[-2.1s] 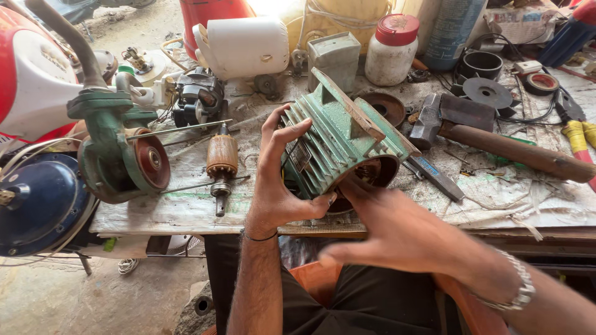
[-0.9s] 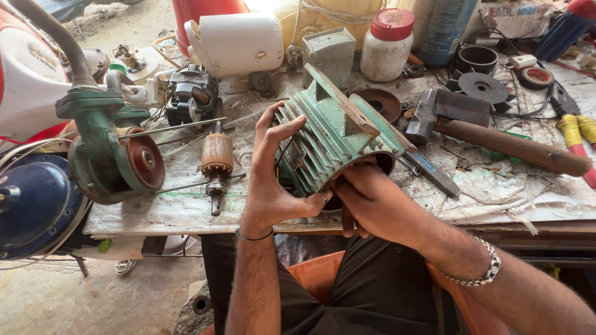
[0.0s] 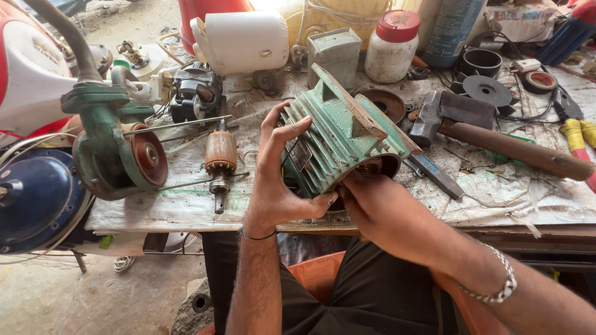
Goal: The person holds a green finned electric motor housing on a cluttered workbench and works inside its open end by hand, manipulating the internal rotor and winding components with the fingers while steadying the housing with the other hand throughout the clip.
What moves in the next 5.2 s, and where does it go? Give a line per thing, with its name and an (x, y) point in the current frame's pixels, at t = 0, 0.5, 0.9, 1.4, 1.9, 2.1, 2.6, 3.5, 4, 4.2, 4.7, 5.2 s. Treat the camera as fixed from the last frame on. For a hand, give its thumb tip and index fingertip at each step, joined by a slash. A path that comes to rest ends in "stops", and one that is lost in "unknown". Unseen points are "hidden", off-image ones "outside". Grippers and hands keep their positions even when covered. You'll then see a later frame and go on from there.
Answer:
right hand: (349, 198)/(344, 189) (355, 203)/(338, 173) (341, 207)/(339, 185) (357, 187)/(343, 185) (352, 180)/(345, 180) (362, 175)/(354, 167) (368, 178)/(352, 178) (356, 173)/(348, 182) (367, 186)/(357, 185) (352, 178)/(348, 180) (351, 196)/(339, 183) (365, 203)/(360, 195)

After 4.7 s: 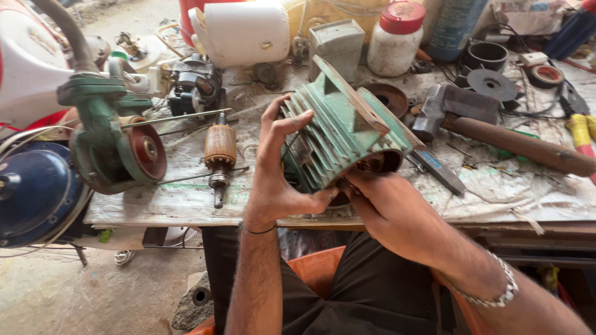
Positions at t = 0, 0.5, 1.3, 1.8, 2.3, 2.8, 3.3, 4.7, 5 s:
right hand: (352, 191)/(340, 178) (366, 198)/(361, 191) (375, 232)/(378, 227) (363, 208)/(351, 187) (367, 202)/(358, 178) (364, 206)/(355, 180) (356, 200)/(349, 177) (343, 170)/(328, 176) (367, 181)/(352, 175)

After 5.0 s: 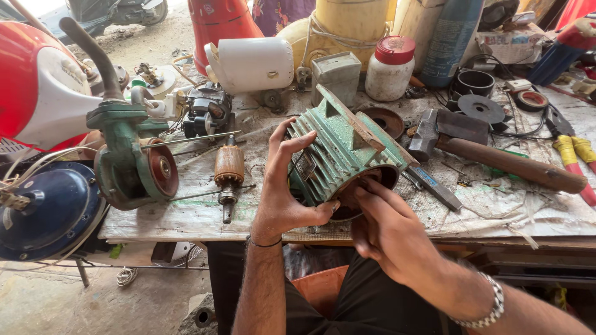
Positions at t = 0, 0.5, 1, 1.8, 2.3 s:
right hand: (368, 199)/(354, 193) (359, 191)/(344, 193) (359, 218)/(347, 200) (365, 209)/(354, 198) (353, 202)/(348, 192)

